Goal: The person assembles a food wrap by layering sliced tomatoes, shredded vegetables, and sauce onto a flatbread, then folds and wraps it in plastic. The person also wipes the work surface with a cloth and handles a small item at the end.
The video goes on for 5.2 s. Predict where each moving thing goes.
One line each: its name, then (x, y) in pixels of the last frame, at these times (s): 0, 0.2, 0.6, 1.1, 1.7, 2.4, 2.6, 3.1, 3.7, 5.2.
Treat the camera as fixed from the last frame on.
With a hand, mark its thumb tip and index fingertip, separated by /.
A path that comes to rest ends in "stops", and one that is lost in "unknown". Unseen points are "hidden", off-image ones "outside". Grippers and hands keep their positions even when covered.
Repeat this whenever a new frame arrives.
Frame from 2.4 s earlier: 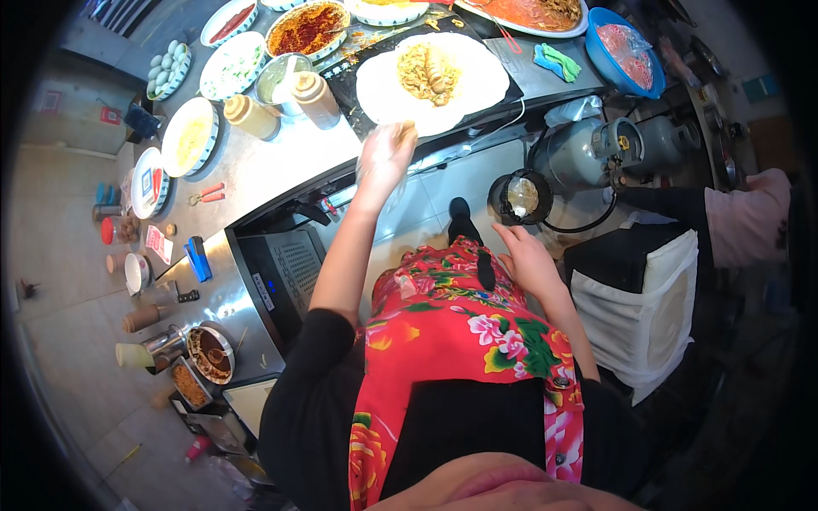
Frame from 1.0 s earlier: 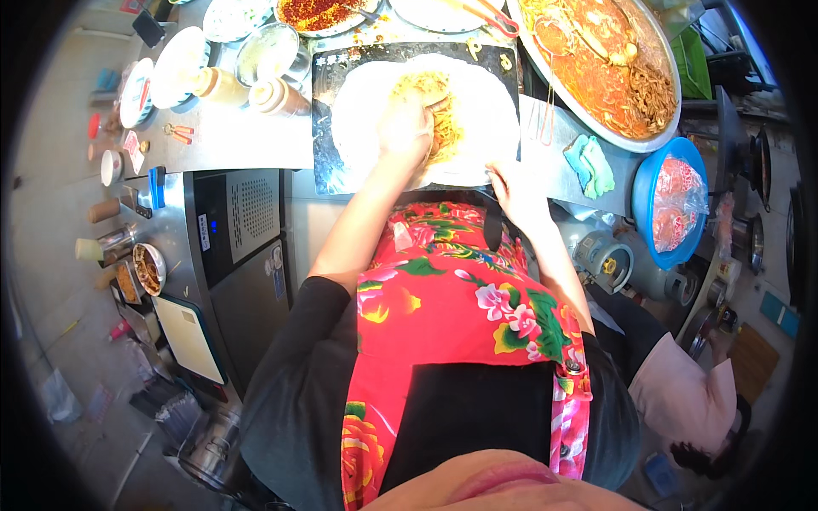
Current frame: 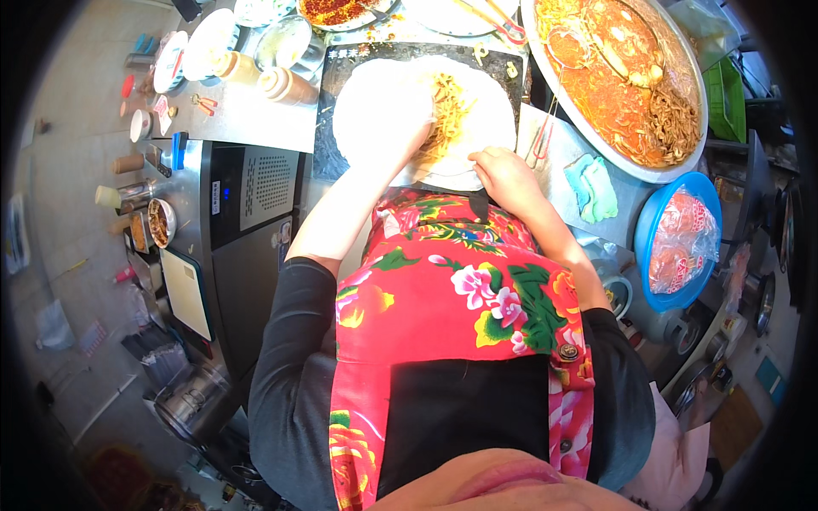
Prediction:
white flatbread wrap with filling: (428, 121) (428, 121) (428, 121) (428, 121) (428, 121) (428, 121) (425, 123) (420, 116) (415, 105) (416, 106)
left hand: (420, 117)/(412, 93) (419, 118)/(410, 95) (401, 132)/(389, 104) (414, 133)/(398, 101) (424, 135)/(408, 101) (429, 122)/(410, 91) (412, 115)/(402, 100) (410, 189)/(398, 171) (397, 121)/(401, 111) (420, 149)/(431, 124)
right hand: (478, 169)/(476, 162) (481, 169)/(478, 162) (483, 170)/(481, 163) (476, 167)/(472, 159) (470, 176)/(468, 170) (468, 186)/(467, 180) (438, 190)/(440, 186) (436, 184)/(437, 178) (437, 140)/(441, 131) (483, 135)/(484, 119)

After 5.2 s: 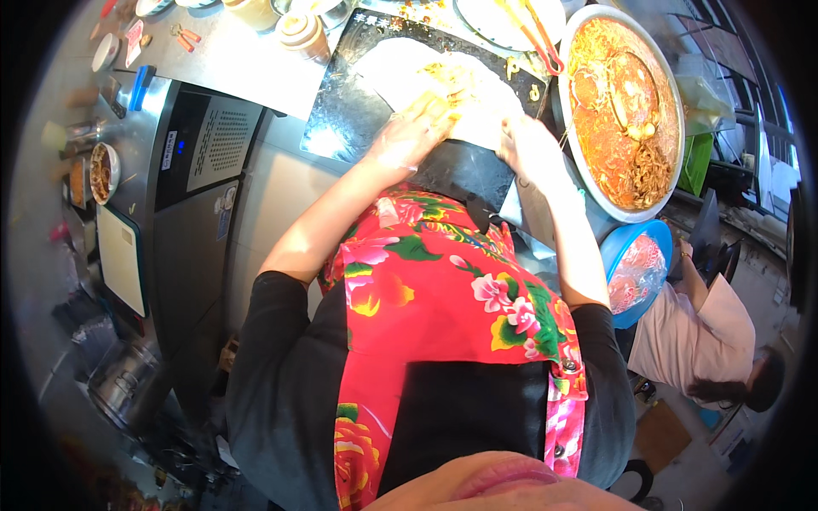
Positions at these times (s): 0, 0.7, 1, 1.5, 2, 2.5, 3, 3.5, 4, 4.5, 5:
white flatbread wrap with filling: (444, 92) (442, 93) (435, 92) (434, 83) (419, 92) (408, 87) (396, 86) (403, 111) (415, 109) (424, 102) (437, 105)
left hand: (439, 135)/(459, 114) (442, 141)/(447, 129) (448, 139)/(454, 122) (445, 132)/(440, 100) (433, 134)/(401, 96) (428, 111)/(387, 76) (410, 105)/(373, 70) (408, 121)/(396, 86) (425, 126)/(403, 89) (432, 116)/(412, 78) (429, 133)/(428, 81)
right hand: (498, 136)/(502, 122) (413, 99)/(409, 87) (419, 103)/(407, 98) (457, 82)/(421, 70) (458, 110)/(410, 82) (439, 103)/(388, 63) (430, 95)/(387, 64) (425, 127)/(401, 90) (441, 133)/(417, 83) (444, 129)/(428, 82) (447, 131)/(442, 80)

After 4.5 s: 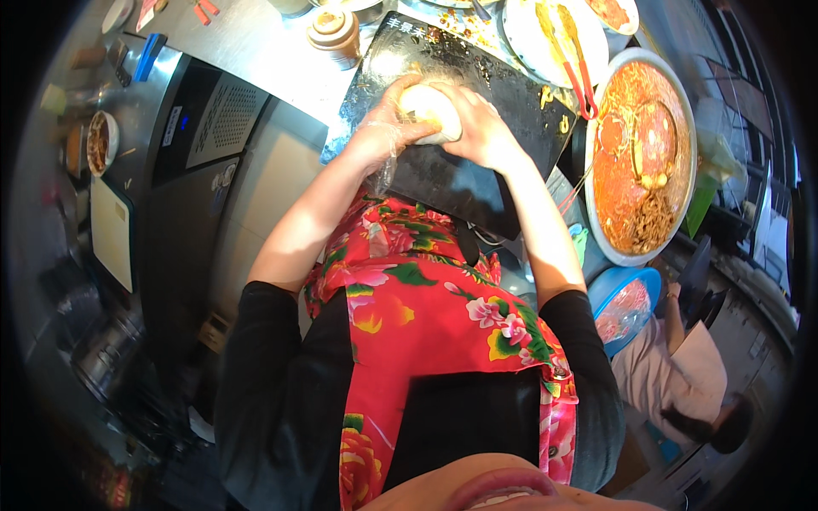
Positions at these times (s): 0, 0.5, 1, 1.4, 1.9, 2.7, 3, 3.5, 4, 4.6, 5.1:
white flatbread wrap with filling: (429, 112) (443, 116) (439, 94) stops
clear plastic bag: hidden hidden hidden hidden hidden hidden hidden (442, 261) (464, 228) (464, 189) (435, 185)
left hand: (438, 131)/(418, 81) (429, 144)/(437, 88) (395, 135)/(395, 109) (486, 223)/(497, 221) (422, 218)/(425, 221) (399, 110)/(400, 106) (356, 129)/(359, 122) (432, 256)/(448, 248) (482, 192)/(463, 193) (465, 193)/(453, 184) (417, 130)/(431, 131)
right hand: (448, 143)/(437, 88) (449, 144)/(452, 87) (477, 148)/(501, 113) (473, 231)/(485, 225) (470, 239)/(482, 226) (522, 240)/(545, 244) (507, 246)/(504, 248) (461, 254)/(478, 247) (498, 233)/(490, 210) (464, 195)/(471, 185) (502, 188)/(513, 170)

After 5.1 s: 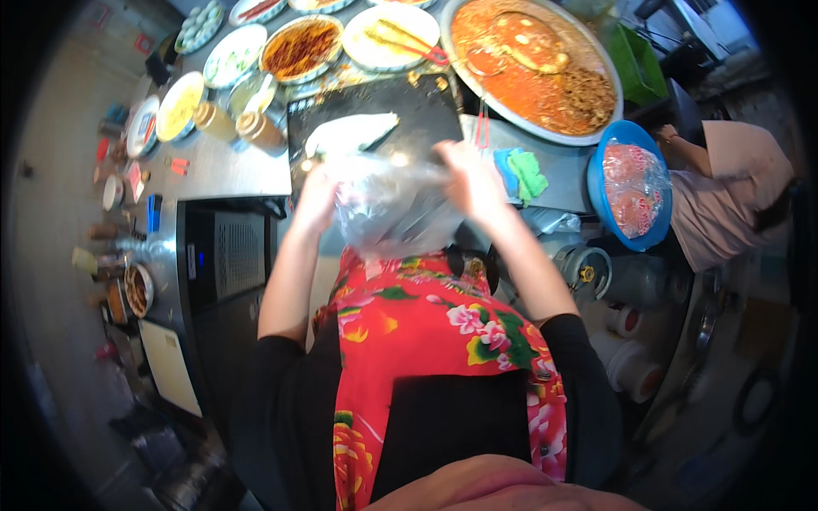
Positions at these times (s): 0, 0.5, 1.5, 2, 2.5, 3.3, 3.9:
white flatbread wrap with filling: (349, 133) (349, 133) (356, 134) (382, 163) (381, 149) (350, 88) (362, 122)
clear plastic bag: (394, 204) (440, 183) (355, 129) (397, 150) (394, 150) (359, 73) (396, 121)
left hand: (349, 170)/(360, 165) (333, 230)/(348, 223) (336, 146)/(341, 126) (349, 182)/(393, 159) (339, 164)/(393, 141) (318, 99)/(350, 88) (332, 127)/(362, 109)
right hand: (452, 173)/(450, 153) (459, 167)/(468, 161) (352, 137)/(342, 132) (418, 85)/(415, 101) (414, 87)/(400, 83) (433, 163)/(418, 158) (428, 38)/(426, 19)

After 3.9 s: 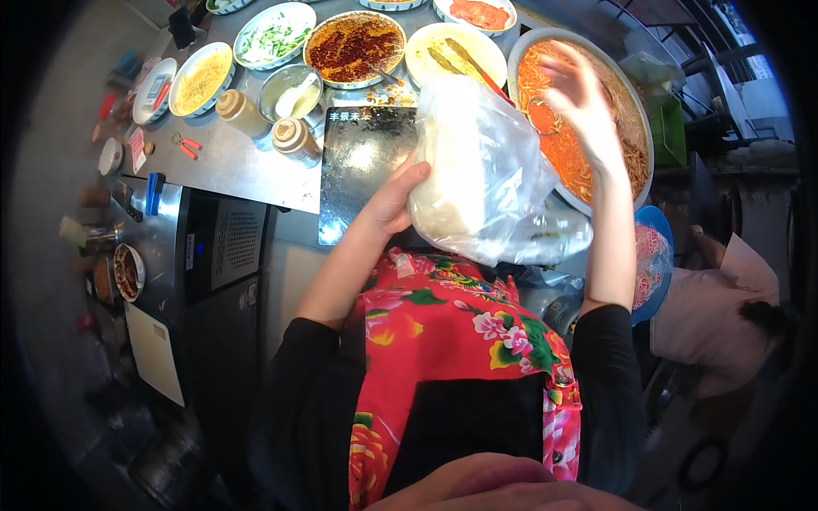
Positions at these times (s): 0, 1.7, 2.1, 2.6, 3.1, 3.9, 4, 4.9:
white flatbread wrap with filling: (450, 166) (473, 212) (472, 219) (461, 233) (467, 196) stops
clear plastic bag: (488, 179) (472, 219) (472, 223) (460, 235) (468, 200) stops
clear plastic carrier bag: hidden hidden hidden hidden hidden (462, 273) (457, 245) (388, 245)
left hand: (424, 166)/(442, 143) (476, 215)/(483, 211) (473, 203)/(478, 196) (464, 200)/(476, 197) (452, 191)/(465, 186) (468, 248)/(464, 249) (448, 216)/(444, 221) (372, 210)/(383, 177)
right hand: (544, 111)/(539, 81) (475, 222)/(471, 210) (479, 210)/(477, 209) (472, 216)/(474, 211) (514, 286)/(516, 289) (490, 271)/(487, 234) (513, 230)/(497, 212) (421, 219)/(414, 210)

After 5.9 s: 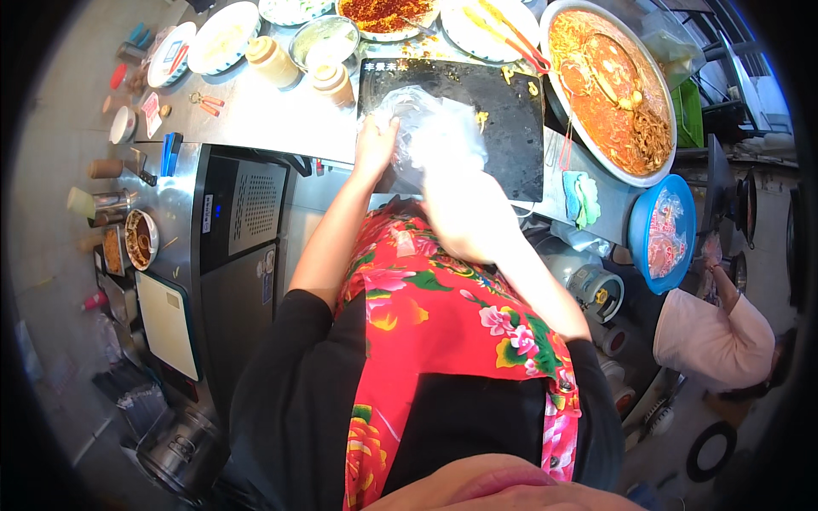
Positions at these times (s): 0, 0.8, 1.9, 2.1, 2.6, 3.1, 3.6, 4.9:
white flatbread wrap with filling: (447, 153) (429, 129) hidden hidden hidden hidden hidden hidden
clear plastic bag: (447, 153) (431, 129) hidden hidden hidden hidden hidden hidden
green and blue cloth: (580, 198) hidden (600, 228) (597, 220) (614, 220) (498, 82) (504, 93) (628, 210)
left hand: (388, 122)/(382, 123) (415, 108)/(404, 77) unknown
right hand: (460, 173)/(442, 168) (452, 107)/(451, 100) (583, 254)/(599, 235) (582, 242)/(599, 212) (615, 233)/(624, 211) (483, 98)/(500, 81) (509, 129)/(505, 95) (660, 123)/(665, 111)

